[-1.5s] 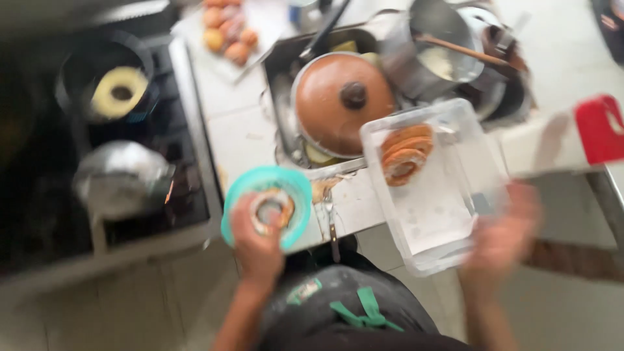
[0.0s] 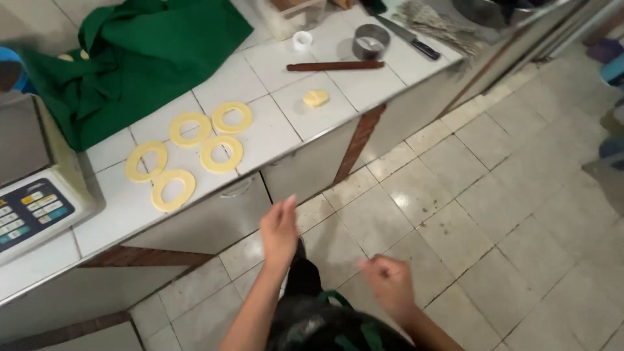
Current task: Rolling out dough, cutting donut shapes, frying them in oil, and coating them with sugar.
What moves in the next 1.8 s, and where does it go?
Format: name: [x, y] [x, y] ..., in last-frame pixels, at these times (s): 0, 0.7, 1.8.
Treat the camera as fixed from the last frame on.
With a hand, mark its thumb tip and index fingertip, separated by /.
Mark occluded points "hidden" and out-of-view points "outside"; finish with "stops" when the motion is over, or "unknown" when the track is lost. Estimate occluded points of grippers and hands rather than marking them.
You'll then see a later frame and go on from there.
small lump of yellow dough: [315, 98] [314, 78] [311, 81]
dark wooden rolling pin: [335, 66] [335, 66] [313, 101]
left hand: [288, 199]/[289, 212] [319, 95]/[306, 89] [288, 90]/[269, 72]
right hand: [365, 260]/[371, 277] [353, 71]/[353, 56] [323, 67]/[324, 44]

